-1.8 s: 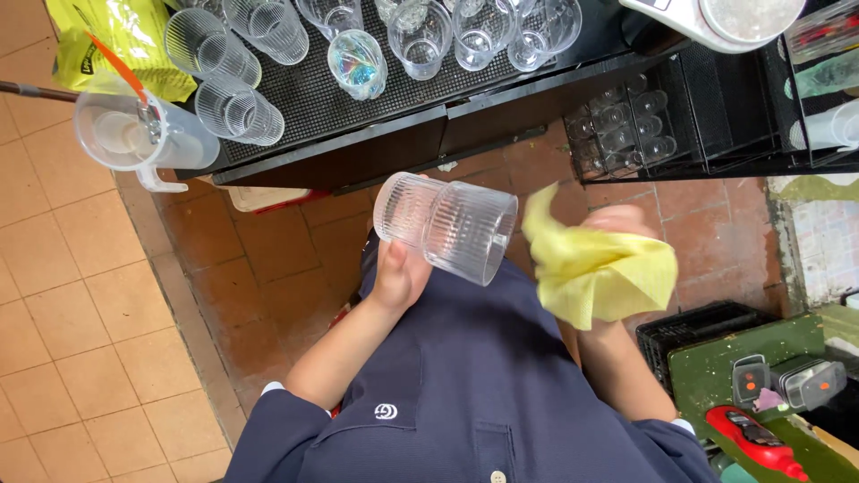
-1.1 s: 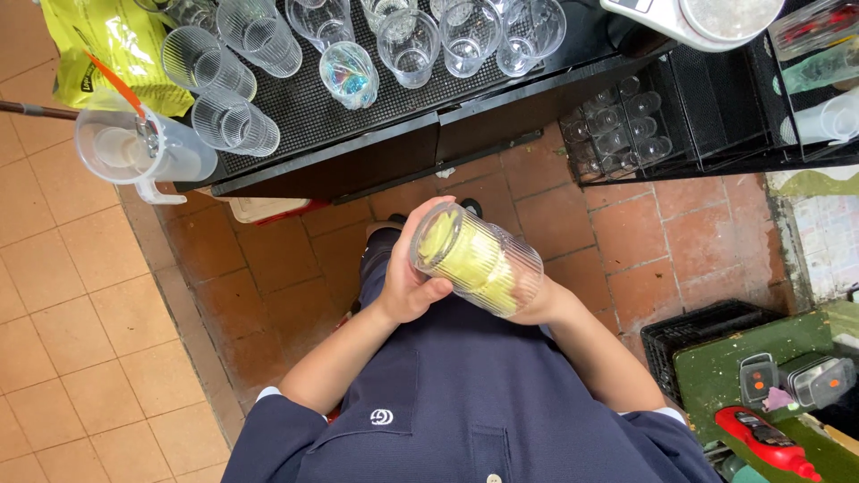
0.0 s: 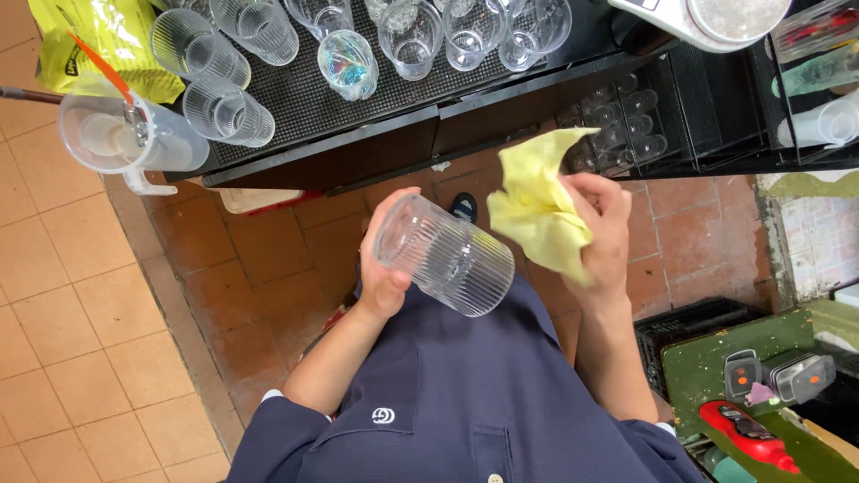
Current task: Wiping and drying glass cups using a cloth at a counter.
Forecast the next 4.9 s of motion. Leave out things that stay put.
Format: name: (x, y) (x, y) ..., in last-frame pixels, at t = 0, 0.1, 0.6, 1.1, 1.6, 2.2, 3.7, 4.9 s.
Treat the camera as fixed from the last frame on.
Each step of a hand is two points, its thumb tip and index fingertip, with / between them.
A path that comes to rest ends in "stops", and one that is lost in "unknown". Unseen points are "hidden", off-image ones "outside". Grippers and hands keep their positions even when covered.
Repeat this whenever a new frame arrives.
clear ribbed glass cup: (444, 255) (452, 261) (465, 261) (466, 300) (448, 257) (486, 279) (468, 253) (445, 251)
yellow cloth: (541, 204) (548, 206) (482, 206) (480, 278) (508, 224) (472, 272) (491, 265) (511, 312)
left hand: (402, 280)/(410, 191) (414, 283)/(422, 197) (477, 310)/(460, 221) (445, 352)/(464, 247) (442, 316)/(406, 219) (464, 314)/(462, 223) (458, 285)/(433, 211) (396, 264)/(444, 205)
right hand: (546, 213)/(560, 180) (555, 215)/(559, 188) (488, 287)/(483, 213) (504, 258)/(451, 264) (527, 249)/(509, 228) (481, 308)/(469, 258) (500, 294)/(492, 276) (527, 332)/(521, 313)

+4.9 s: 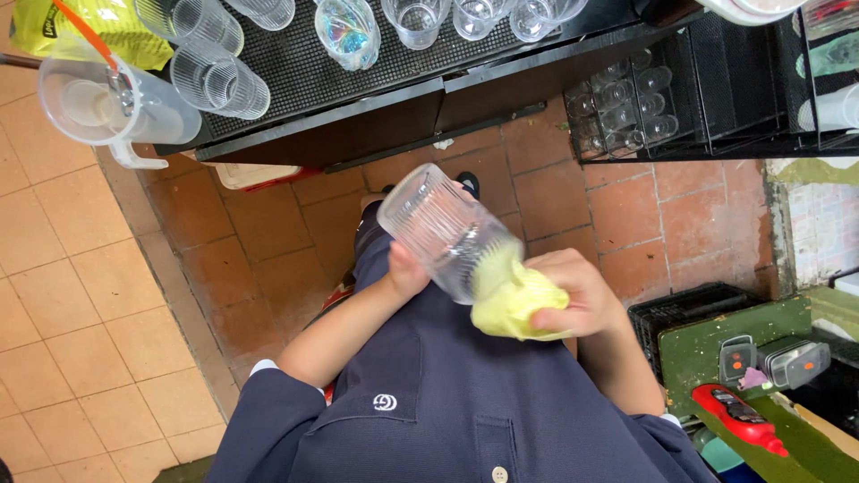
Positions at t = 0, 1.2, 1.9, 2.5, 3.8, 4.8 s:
clear ribbed glass cup: (448, 233) (474, 255) (456, 259) (480, 264) (492, 262) (445, 207)
yellow cloth: (515, 298) (623, 175) (525, 160) (503, 185) (506, 188) (549, 169)
left hand: (397, 247)/(447, 184) (464, 276)/(480, 223) (486, 288)/(494, 220) (488, 308)/(482, 220) (470, 284)/(490, 221) (415, 243)/(470, 189)
right hand: (532, 319)/(526, 299) (623, 197)/(624, 188) (501, 315)/(494, 292) (541, 240)/(487, 205) (559, 207)/(476, 204) (503, 224)/(534, 209)

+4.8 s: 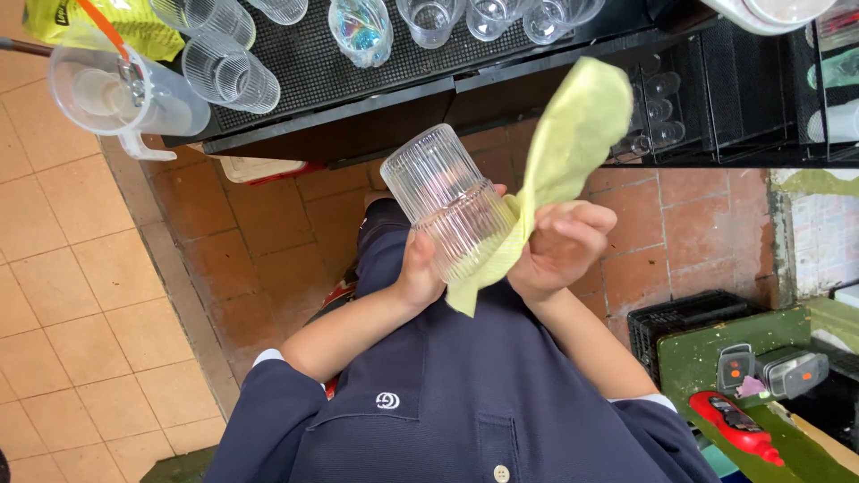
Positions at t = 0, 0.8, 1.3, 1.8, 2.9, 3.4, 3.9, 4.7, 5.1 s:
clear ribbed glass cup: (450, 204) (496, 254) (490, 270) (465, 249) (463, 239) (469, 244) (479, 234) (486, 227) (465, 245)
yellow cloth: (557, 168) (554, 239) (556, 254) (564, 227) (536, 246) (540, 248) (566, 222) (549, 231) (515, 245)
left hand: (420, 240)/(476, 187) (495, 319)/(478, 201) (495, 331)/(486, 216) (476, 318)/(455, 193) (423, 219)/(448, 190) (430, 235)/(452, 193) (454, 248)/(446, 186) (412, 228)/(434, 158) (427, 272)/(435, 175)
right hand: (508, 223)/(541, 208) (486, 297)/(490, 231) (523, 311)/(492, 292) (492, 304)/(480, 282) (533, 331)/(488, 268) (520, 292)/(497, 274) (506, 280)/(490, 260) (487, 287)/(480, 252) (482, 314)/(467, 276)

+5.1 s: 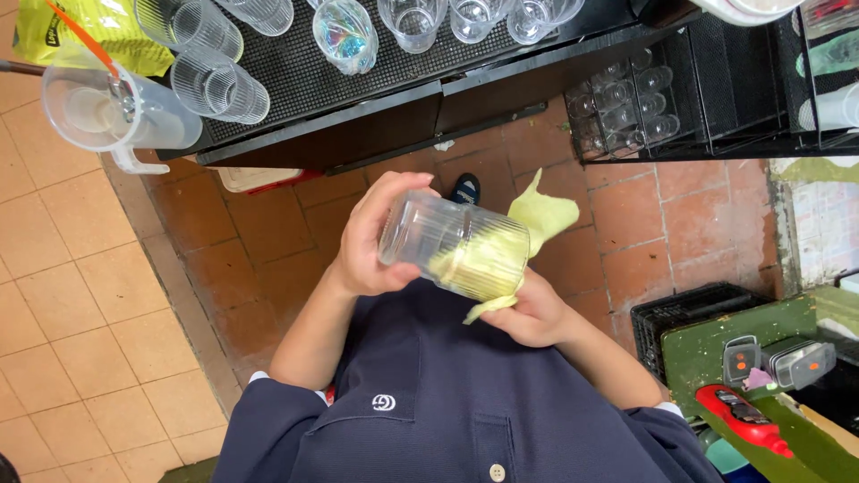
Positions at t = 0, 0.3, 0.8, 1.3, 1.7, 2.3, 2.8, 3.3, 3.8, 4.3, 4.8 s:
clear ribbed glass cup: (455, 247) (421, 236) (449, 220) (467, 234) (478, 249) (460, 249) (464, 246) (465, 236) (474, 267) (481, 245) (493, 266)
yellow cloth: (507, 246) (525, 251) (570, 155) (536, 208) (467, 250) (507, 237) (497, 238) (511, 223) (480, 276) (499, 234) (494, 270)
left hand: (417, 275)/(425, 178) (352, 240)/(391, 164) (394, 191)/(439, 170) (406, 223)/(442, 177) (423, 238)/(451, 185) (413, 234)/(439, 184) (421, 229)/(445, 183) (440, 233)/(448, 176) (454, 278)/(467, 204) (471, 264)/(476, 184) (469, 293)/(497, 197)
right hand: (476, 315)/(461, 277) (531, 294)/(501, 265) (492, 232)/(484, 210) (494, 260)/(471, 239) (462, 255)/(443, 241) (464, 281)/(450, 252) (480, 271)/(483, 267) (471, 268)/(447, 247) (487, 282)/(464, 249) (460, 269)/(445, 234) (483, 276)/(469, 234)

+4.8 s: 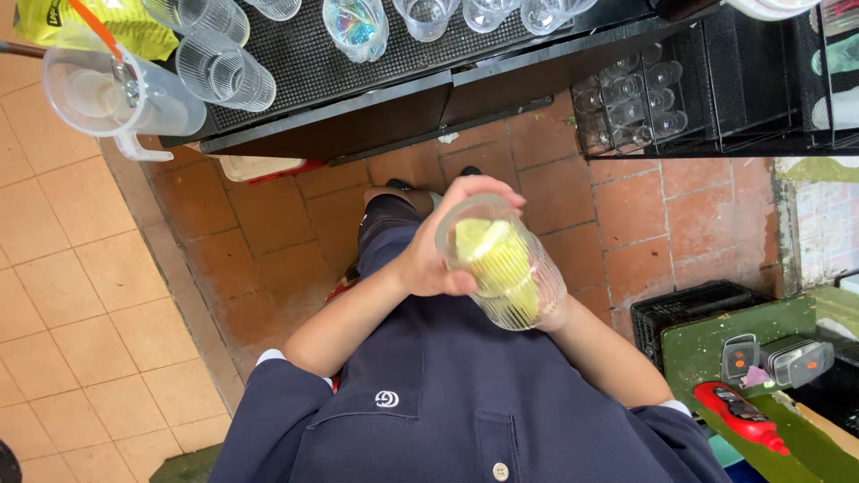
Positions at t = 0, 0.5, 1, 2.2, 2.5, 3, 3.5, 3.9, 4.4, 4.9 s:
clear ribbed glass cup: (499, 262) (483, 217) (454, 237) (456, 223) (422, 177) (480, 247) (521, 283) (505, 293) (492, 276) (498, 308)
yellow cloth: (498, 266) (504, 250) (608, 229) (531, 200) (488, 200) (542, 227) (502, 277) (486, 284) (525, 276) (484, 289)
left hand: (474, 289)/(504, 191) (464, 232)/(471, 158) (448, 268)/(451, 174) (474, 254)/(451, 166) (438, 211)/(420, 147) (490, 306)/(481, 195) (476, 306)/(529, 214) (482, 315)/(533, 240) (506, 288)/(520, 228) (475, 322)/(541, 267)
right hand: (486, 272)/(472, 229) (514, 251)/(497, 219) (655, 225)/(624, 181) (485, 245)/(476, 201) (451, 266)/(442, 222) (490, 282)/(474, 227) (507, 259)/(498, 237) (485, 250)/(467, 224) (491, 305)/(474, 235) (488, 258)/(468, 238)

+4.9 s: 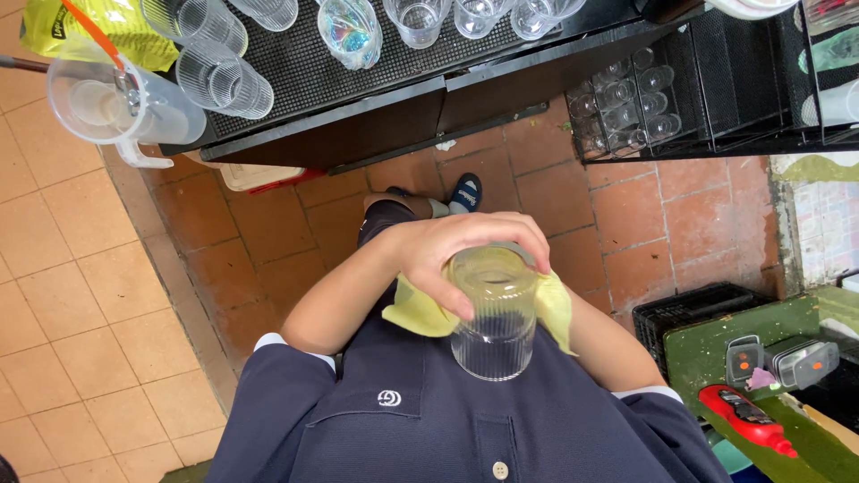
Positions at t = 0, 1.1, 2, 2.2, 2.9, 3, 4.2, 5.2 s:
clear ribbed glass cup: (493, 310) (469, 284) (464, 279) (447, 274) (483, 217) (503, 257) (506, 205) (480, 265)
yellow cloth: (483, 293) (477, 298) (459, 286) (498, 276) (540, 219) (556, 260) (563, 189) (528, 215)
left hand: (469, 323)/(534, 269) (408, 298)/(476, 209) (442, 290)/(480, 220) (428, 295)/(460, 215) (502, 257)/(496, 166) (502, 291)/(524, 202) (537, 244)/(520, 159) (422, 277)/(468, 191)
right hand: (487, 262)/(467, 242) (480, 259)/(458, 254) (480, 246)/(452, 227) (502, 331)/(458, 249) (495, 274)/(496, 172) (523, 294)/(486, 213) (490, 241)/(529, 175) (524, 212)/(497, 189)

